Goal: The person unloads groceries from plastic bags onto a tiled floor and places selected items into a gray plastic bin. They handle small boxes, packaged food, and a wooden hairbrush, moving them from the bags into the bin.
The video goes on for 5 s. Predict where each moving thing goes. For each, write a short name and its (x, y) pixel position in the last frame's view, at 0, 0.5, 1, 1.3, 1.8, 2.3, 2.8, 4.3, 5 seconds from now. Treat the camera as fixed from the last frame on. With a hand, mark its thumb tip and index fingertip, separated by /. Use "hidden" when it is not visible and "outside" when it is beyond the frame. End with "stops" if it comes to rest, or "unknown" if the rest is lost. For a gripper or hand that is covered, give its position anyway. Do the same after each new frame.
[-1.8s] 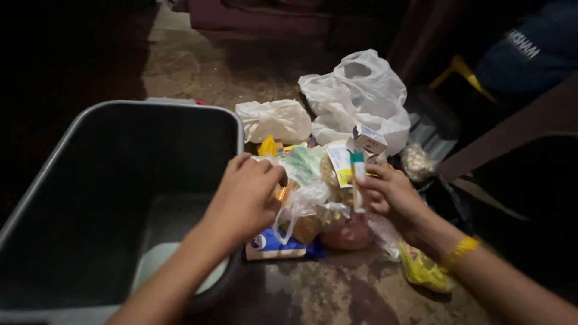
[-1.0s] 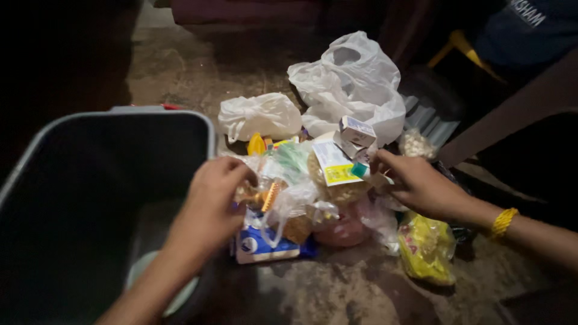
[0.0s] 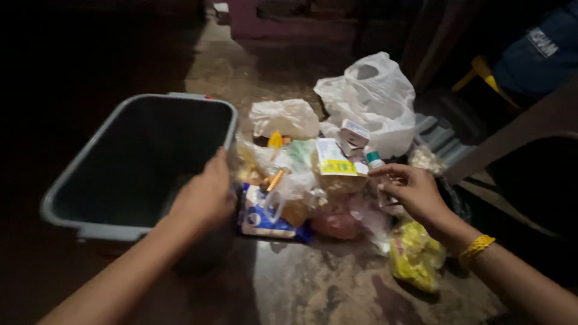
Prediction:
gray plastic bin with red handles: (144, 172) (155, 180) (163, 184) (153, 181) (174, 171) (142, 166) (211, 151) (194, 130) (169, 97)
small white tube with teal cap: (377, 168) (325, 136) (298, 155) hidden hidden hidden hidden hidden hidden
left hand: (226, 191)/(217, 148) (222, 231)/(214, 175) (241, 175)/(230, 163) (238, 173)/(226, 163) (176, 158)/(183, 159) (170, 149)/(161, 130) (199, 189)/(207, 155) (189, 198)/(210, 166) (175, 168)/(194, 133)
right hand: (381, 186)/(371, 176) (331, 156)/(319, 144) (304, 178)/(295, 162) (295, 183)/(284, 158) (195, 263)/(187, 217) (202, 181)/(204, 168) (288, 171)/(277, 169) (288, 160)/(272, 155) (242, 119)/(244, 114)

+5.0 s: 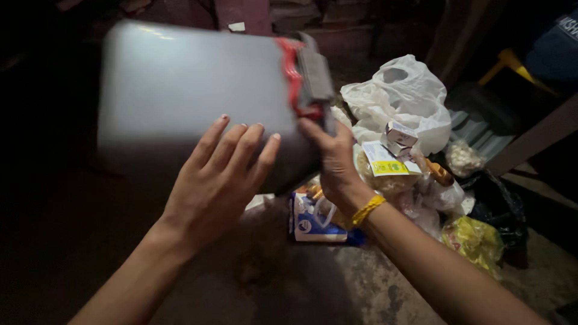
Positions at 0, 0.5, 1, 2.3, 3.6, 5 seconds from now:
gray plastic bin with red handles: (217, 104) (203, 144) (227, 152) (210, 182) (217, 222) (217, 189)
left hand: (252, 166)/(272, 132) (255, 170)/(274, 122) (254, 197)/(256, 171) (288, 208)/(277, 197) (265, 177)/(292, 160) (320, 176)/(318, 150)
right hand: (304, 118)/(301, 114) (284, 153)/(271, 126) (285, 196)/(274, 185) (299, 190)/(288, 183) (354, 161)/(350, 143) (400, 142)/(393, 134)

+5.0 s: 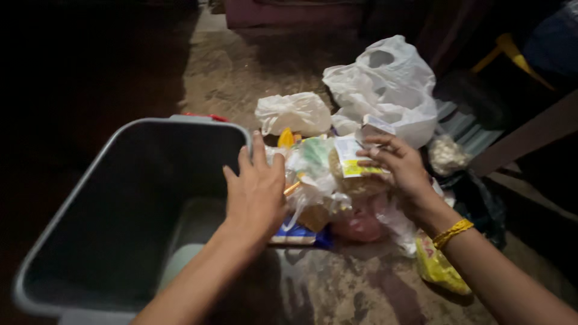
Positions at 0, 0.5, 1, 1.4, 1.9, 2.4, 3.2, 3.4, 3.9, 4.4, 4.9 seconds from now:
gray plastic bin with red handles: (144, 221) (144, 221) (144, 221) (144, 221) (144, 221) (144, 221) (144, 221) (144, 221) (151, 233) (140, 223) (140, 223)
white Dove soap box: (378, 126) (378, 126) (374, 126) (370, 134) (379, 125) (329, 146) (169, 194) (169, 225) (164, 252) (167, 277) (169, 298)
left hand: (278, 193)/(277, 162) (332, 194)/(334, 166) (319, 193)/(315, 172) (322, 193)/(313, 171) (330, 191)/(329, 151) (330, 185)/(300, 130) (181, 213)/(158, 174) (169, 245)/(155, 213) (163, 271)/(148, 260) (171, 283)/(162, 270) (200, 254)/(186, 242)
right hand: (373, 153)/(367, 143) (432, 142)/(434, 131) (373, 137)/(382, 119) (374, 143)/(380, 125) (393, 126)/(389, 124) (351, 141)/(333, 146) (295, 165)/(284, 171) (275, 191)/(267, 178) (249, 250)/(226, 249) (270, 218)/(252, 198) (309, 191)/(296, 170)

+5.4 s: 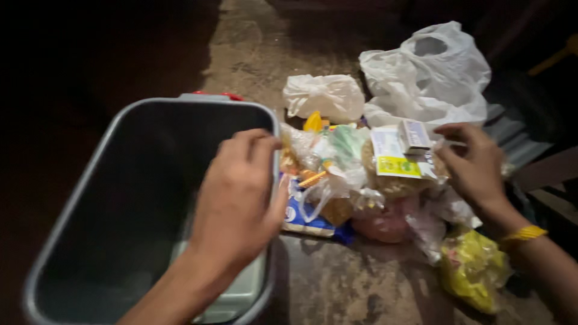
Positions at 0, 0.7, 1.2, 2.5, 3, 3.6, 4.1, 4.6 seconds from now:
gray plastic bin with red handles: (163, 212) (163, 212) (163, 212) (163, 212) (180, 209) (183, 197) (187, 195) (183, 203)
white Dove soap box: (415, 136) (411, 132) (358, 138) (202, 245) (221, 237) (242, 252) (240, 272) (240, 277)
left hand: (284, 179)/(276, 144) (329, 220)/(333, 204) (353, 204)/(358, 154) (178, 256)/(191, 234) (200, 245)/(208, 224) (227, 257)/(232, 237) (222, 297)/(225, 270) (232, 279)/(252, 261)
right hand: (438, 145)/(439, 131) (408, 146)/(407, 137) (365, 150)/(377, 113) (254, 214)/(239, 163) (265, 194)/(239, 152) (271, 193)/(245, 151) (270, 196)/(246, 155) (271, 197)/(247, 159)

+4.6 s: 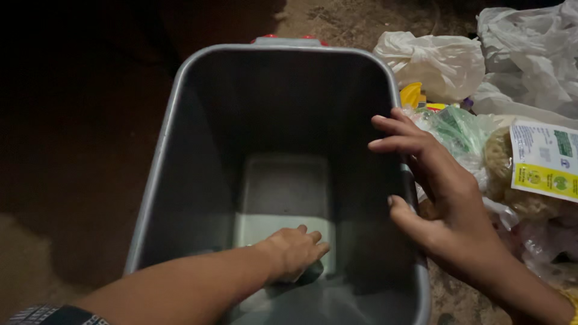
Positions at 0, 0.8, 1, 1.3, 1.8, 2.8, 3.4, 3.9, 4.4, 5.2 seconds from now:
gray plastic bin with red handles: (280, 190) (285, 192) (285, 191) (280, 196) (272, 163) stops
white Dove soap box: (307, 265) (304, 268) (308, 265) (312, 265) outside stops
yellow and white Odonil packet: (546, 161) (546, 161) (546, 161) (546, 161) (546, 161) (528, 158) (536, 160) (551, 171) (517, 186) (506, 188)
left hand: (297, 265)/(319, 249) (295, 280)/(308, 260) (297, 270)/(318, 245) (303, 278)/(316, 245) (386, 151)/(382, 132) (514, 171)/outside (476, 186)/(486, 166) (509, 175)/(491, 150) (500, 172)/(493, 155) (513, 185)/(505, 174)
right hand: (396, 203)/(376, 149) (398, 200)/(377, 150) (400, 201)/(381, 152) (391, 197)/(384, 151) (515, 190)/(528, 158) (572, 184)/outside (556, 185)/outside outside outside (548, 210)/(530, 189)

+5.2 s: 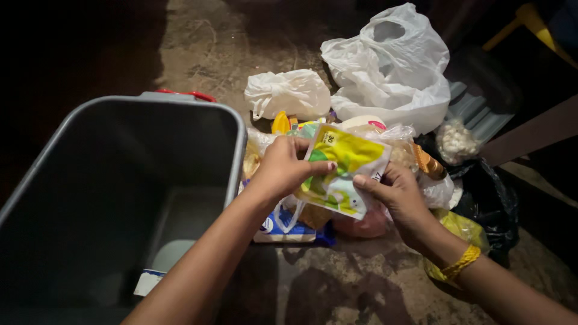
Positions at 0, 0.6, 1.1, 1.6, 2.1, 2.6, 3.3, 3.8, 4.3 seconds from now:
gray plastic bin with red handles: (122, 208) (122, 208) (122, 208) (122, 208) (122, 208) (122, 208) (122, 208) (108, 217) (127, 212)
yellow and white Odonil packet: (343, 171) (341, 170) (346, 188) (350, 194) (345, 194) (344, 183) (349, 183) (367, 174) (369, 172)
left hand: (333, 168)/(331, 161) (332, 159)/(330, 154) (333, 171)/(332, 156) (337, 152)/(341, 162) (332, 184)/(332, 176) (329, 175)/(329, 165) (331, 164)/(326, 158) (248, 149)/(232, 119) (255, 166)/(236, 148)
right hand: (359, 179)/(352, 167) (358, 177)/(350, 169) (374, 170)/(372, 154) (377, 171)/(383, 169) (379, 174)/(379, 177) (366, 171)/(356, 167) (376, 164)/(366, 166) (396, 158)/(386, 157) (399, 153)/(388, 151)

